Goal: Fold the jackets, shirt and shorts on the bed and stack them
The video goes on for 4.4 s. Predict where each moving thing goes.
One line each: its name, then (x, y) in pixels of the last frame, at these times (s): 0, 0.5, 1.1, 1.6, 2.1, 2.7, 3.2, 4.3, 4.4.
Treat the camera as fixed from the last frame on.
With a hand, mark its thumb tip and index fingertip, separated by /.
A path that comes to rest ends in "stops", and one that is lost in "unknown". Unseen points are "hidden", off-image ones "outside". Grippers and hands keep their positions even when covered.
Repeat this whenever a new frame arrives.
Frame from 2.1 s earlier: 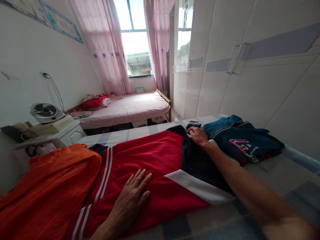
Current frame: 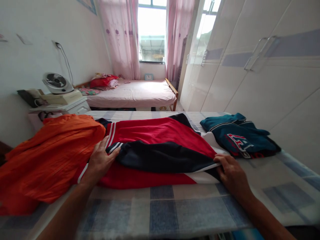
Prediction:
red, navy and white jacket: (158, 152) (158, 153) (160, 152) (157, 151) (155, 153) (157, 153) (152, 151) (156, 160) (158, 160)
left hand: (120, 146)/(111, 137) (103, 169)/(103, 161) (126, 154)/(127, 145) (179, 145)/(175, 144) (172, 139)/(170, 136) (135, 129)/(136, 127) (124, 126)/(123, 124) (108, 146)/(113, 148) unknown
right hand: (218, 165)/(213, 161) (219, 164)/(215, 160) (227, 162)/(218, 157) (203, 165)/(200, 164) (203, 166)/(201, 166) (203, 151)/(200, 150) (178, 117)/(181, 115) (204, 141)/(199, 141) (205, 132)/(200, 132)

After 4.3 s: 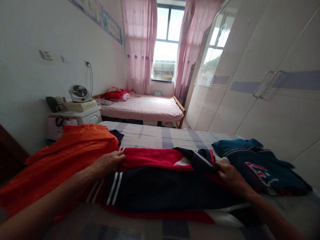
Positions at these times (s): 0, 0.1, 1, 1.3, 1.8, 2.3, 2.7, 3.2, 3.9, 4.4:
right hand: (219, 166)/(214, 167) (220, 157)/(215, 156) (205, 131)/(202, 133) (208, 144)/(201, 138) (225, 168)/(216, 153) (221, 162)/(214, 161) (220, 163)/(213, 161) (207, 155)/(207, 155) (194, 156)/(192, 147) (239, 179)/(238, 174)

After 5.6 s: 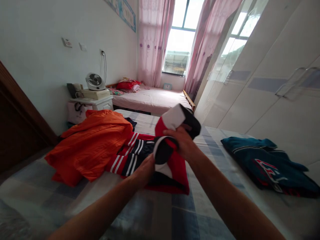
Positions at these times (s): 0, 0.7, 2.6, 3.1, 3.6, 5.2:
red, navy and white jacket: (160, 157) (148, 158) outside (291, 155) (262, 144) (262, 144)
orange hooded jacket: (90, 143) (90, 143) (90, 143) (90, 143) (90, 143) (144, 158)
left hand: (162, 152)/(168, 149) (121, 172)/(124, 168) (206, 114)/(212, 117) (182, 153)/(183, 154) (183, 154)/(183, 155) (207, 196)/(209, 196)
right hand: (153, 132)/(153, 131) (171, 141)/(171, 142) (295, 133)/(272, 129) (281, 171)/(285, 171) (245, 153)/(253, 143) (203, 158)/(199, 156)

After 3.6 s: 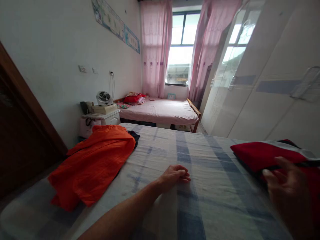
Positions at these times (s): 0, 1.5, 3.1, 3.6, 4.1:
orange hooded jacket: (95, 163) (146, 177) (230, 195) (182, 180) (178, 180)
left hand: (189, 172)/(189, 173) (220, 234)/(224, 233) (141, 125)/(144, 122) (144, 166)/(139, 160) (145, 165)/(144, 164)
right hand: (265, 172)/(273, 158) (214, 176)/(209, 172) unknown

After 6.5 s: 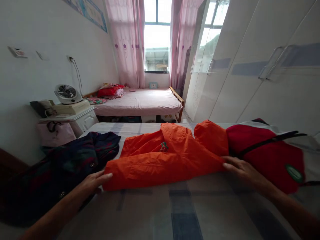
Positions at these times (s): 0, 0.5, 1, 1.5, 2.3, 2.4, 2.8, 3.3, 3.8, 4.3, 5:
orange hooded jacket: (167, 159) (170, 176) (170, 182) (169, 181) (172, 180) (173, 181) (175, 180) (174, 178) (174, 184) (176, 180) (172, 183)
left hand: (116, 176)/(117, 174) (108, 182)/(109, 174) (113, 171)/(114, 163) (130, 148)/(129, 152) (135, 175)/(139, 163) (136, 171)/(139, 162) (167, 133)/(165, 130) (187, 139)/(187, 134) (166, 140)/(166, 142) (126, 186)/(139, 178) (128, 206)/(134, 196)
right hand: (221, 163)/(217, 161) (231, 179)/(231, 184) (228, 181)/(225, 178) (186, 185)/(182, 188) (192, 179)/(188, 183) (192, 179)/(188, 183) (192, 179)/(189, 185) (191, 178)/(187, 183) (193, 183)/(186, 184) (212, 190)/(206, 180) (228, 162)/(227, 150)

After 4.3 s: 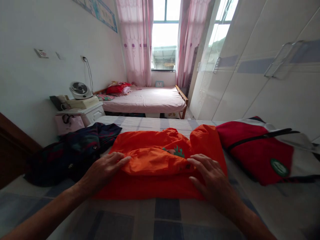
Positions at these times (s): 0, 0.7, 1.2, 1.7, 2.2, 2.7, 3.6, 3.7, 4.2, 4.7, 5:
orange hooded jacket: (162, 163) (159, 165) (163, 164) (165, 166) (166, 169) (167, 166) (168, 165) (167, 164) (167, 165) (162, 171) (162, 169)
left hand: (119, 163)/(131, 158) (119, 178)/(126, 172) (142, 169)/(145, 157) (143, 151)/(146, 145) (143, 145)/(143, 138) (127, 140)/(129, 133) (124, 134)/(126, 134) (124, 134)/(127, 134) (124, 137)/(126, 139) (113, 149)/(117, 152) (123, 144)/(127, 142)
right hand: (192, 173)/(188, 164) (210, 151)/(213, 141) (236, 135)/(236, 134) (236, 134)/(228, 125) (195, 141)/(194, 142) (179, 136)/(176, 132) (184, 128)/(181, 123) (184, 130)/(180, 124) (188, 124)/(188, 123) (203, 161)/(205, 167) (203, 160)/(204, 154)

